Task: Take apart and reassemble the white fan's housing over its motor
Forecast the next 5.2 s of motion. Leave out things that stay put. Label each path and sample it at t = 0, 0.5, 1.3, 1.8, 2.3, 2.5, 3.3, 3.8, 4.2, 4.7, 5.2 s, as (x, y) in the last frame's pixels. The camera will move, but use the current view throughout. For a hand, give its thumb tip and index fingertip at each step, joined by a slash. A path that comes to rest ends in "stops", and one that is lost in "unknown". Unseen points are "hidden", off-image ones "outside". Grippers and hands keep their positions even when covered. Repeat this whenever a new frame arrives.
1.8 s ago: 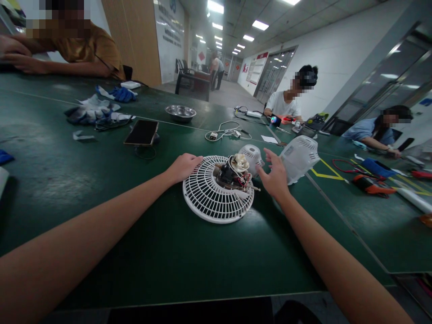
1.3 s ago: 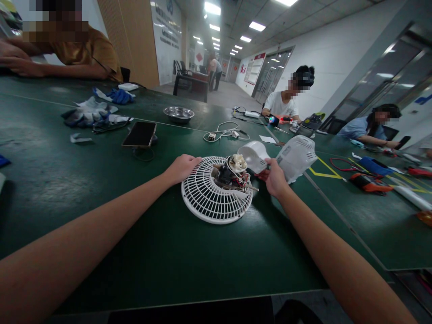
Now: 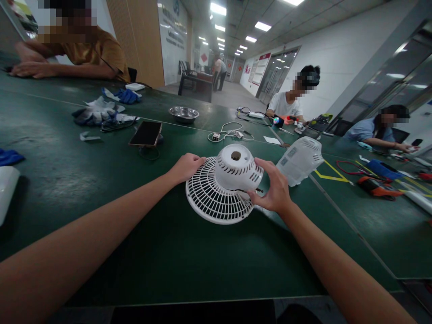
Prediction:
left hand: (207, 158)/(203, 170) (207, 158)/(203, 170) (207, 158)/(203, 170) (207, 158)/(203, 170) (215, 162)/(217, 154) (216, 165)/(223, 161) (226, 185)/(225, 168) (227, 189)/(226, 167) (223, 184)/(229, 148) (225, 196)/(235, 149) (227, 194)/(231, 151)
right hand: (248, 190)/(252, 158) (247, 190)/(257, 152) (250, 189)/(254, 154) (245, 193)/(254, 155) (243, 188)/(249, 155) (245, 188)/(247, 158) (239, 187)/(246, 158) (237, 188)/(246, 158) (244, 194)/(249, 155) (241, 197)/(244, 157) (233, 197)/(246, 154)

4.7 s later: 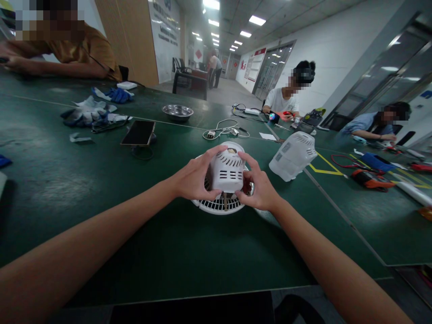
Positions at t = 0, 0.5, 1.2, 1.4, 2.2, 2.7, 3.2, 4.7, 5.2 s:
white round fan grille with motor: (218, 192) (217, 189) (216, 177) (216, 174) (224, 163) (225, 164) (223, 163) (212, 155) (211, 155)
white vented motor cover: (227, 169) (229, 169) (230, 159) (235, 156) (238, 161) (242, 160) hidden (260, 164) hidden
stack of white motor covers: (294, 156) (294, 156) (294, 156) (294, 156) (294, 156) (294, 156) (294, 156) (279, 143) (298, 145)
left hand: (219, 192)/(227, 146) (221, 191)/(224, 148) (198, 152)/(199, 149) (194, 148)/(201, 147) (206, 155)/(204, 156) (207, 156)/(204, 156) (204, 154)/(201, 155) (197, 151)/(193, 150) (196, 152)/(193, 151)
right hand: (235, 193)/(236, 153) (227, 194)/(238, 150) (237, 180)/(246, 147) (235, 181)/(250, 145) (244, 164)/(241, 167) (246, 163)/(249, 157) unknown

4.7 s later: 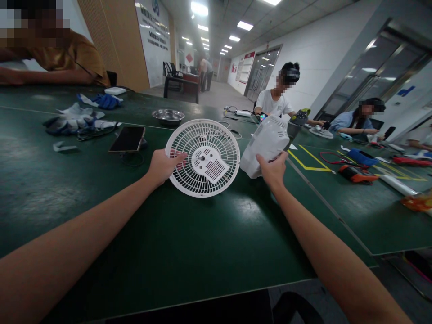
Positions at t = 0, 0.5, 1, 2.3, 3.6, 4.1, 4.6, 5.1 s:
white round fan grille with motor: (203, 158) (203, 158) (203, 158) (204, 159) (204, 159) (204, 158) (202, 159) (212, 161)
stack of white motor covers: (268, 144) (287, 145) (286, 148) (281, 154) stops
left hand: (188, 154)/(184, 154) (187, 155)/(184, 155) (187, 156)/(184, 155) (187, 155)/(185, 154) (187, 155)/(185, 155) (187, 155)/(185, 154) (186, 155)/(184, 154) (174, 141)/(185, 151)
right hand: (259, 154)/(277, 150) (279, 154)/(297, 150) (287, 150)/(305, 145) (244, 163)/(255, 152) (259, 197)/(260, 188) (238, 169)/(242, 174) (226, 162)/(215, 167) (232, 168)/(235, 167)

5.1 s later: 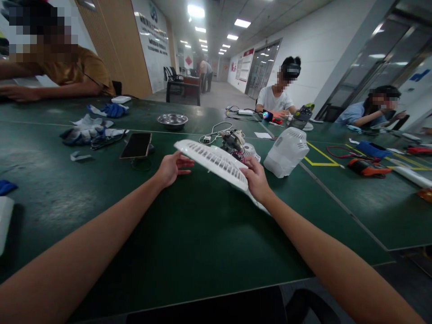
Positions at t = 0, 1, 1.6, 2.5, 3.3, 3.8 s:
white round fan grille with motor: (217, 162) (208, 180) (209, 181) (211, 188) stops
white vented motor cover: (251, 152) (245, 157) (244, 148) (222, 163) stops
left hand: (180, 146)/(191, 154) (193, 160)/(197, 162) (195, 159)/(196, 156) (210, 175)/(213, 160) (212, 181)/(213, 166) (211, 181)/(211, 164)
right hand: (237, 169)/(240, 167) (245, 168)/(254, 147) (258, 149)/(249, 152) (229, 179)/(236, 149) (226, 183)/(231, 149) (227, 186)/(231, 151)

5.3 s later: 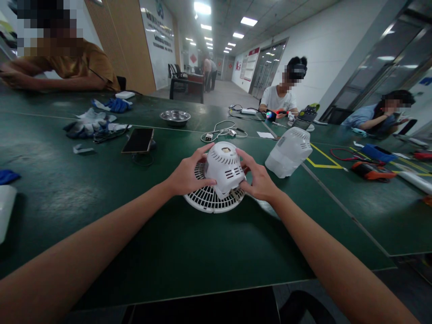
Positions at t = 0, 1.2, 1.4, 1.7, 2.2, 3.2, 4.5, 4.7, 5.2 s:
white round fan grille with motor: (214, 186) (213, 173) (226, 158) (221, 163) (221, 166) (211, 159) stops
white vented motor cover: (225, 167) (236, 150) (240, 162) (236, 161) (257, 150) (256, 164) (256, 164) (256, 164) hidden
stack of white motor covers: (289, 152) (289, 152) (289, 152) (289, 152) (289, 152) (287, 146) (299, 131) (274, 131) (287, 140)
left hand: (216, 185)/(213, 145) (181, 144)/(193, 149) (187, 146)/(197, 151) (203, 159)/(204, 159) (205, 161)/(201, 161) (197, 158)/(194, 156) stops
right hand: (238, 183)/(234, 150) (237, 170)/(246, 147) (245, 159)/(236, 156) (243, 160)/(227, 165) (253, 158)/(265, 146) (276, 157)/(297, 152) (279, 147)/(299, 145) (260, 151)/(277, 146) (277, 152)/(294, 148)

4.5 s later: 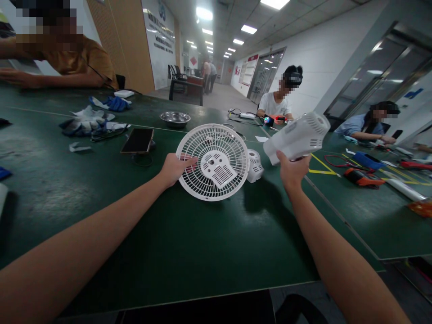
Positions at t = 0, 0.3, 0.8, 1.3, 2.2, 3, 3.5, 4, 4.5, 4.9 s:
stack of white motor covers: (297, 138) (274, 137) (285, 145) (286, 153) hidden (285, 159) stops
white vented motor cover: hidden hidden hidden hidden hidden (310, 138) (251, 154) (245, 159) stops
right hand: (277, 152)/(296, 151) (259, 155)/(275, 151) (275, 156)/(291, 153) (285, 159)/(300, 151) unknown

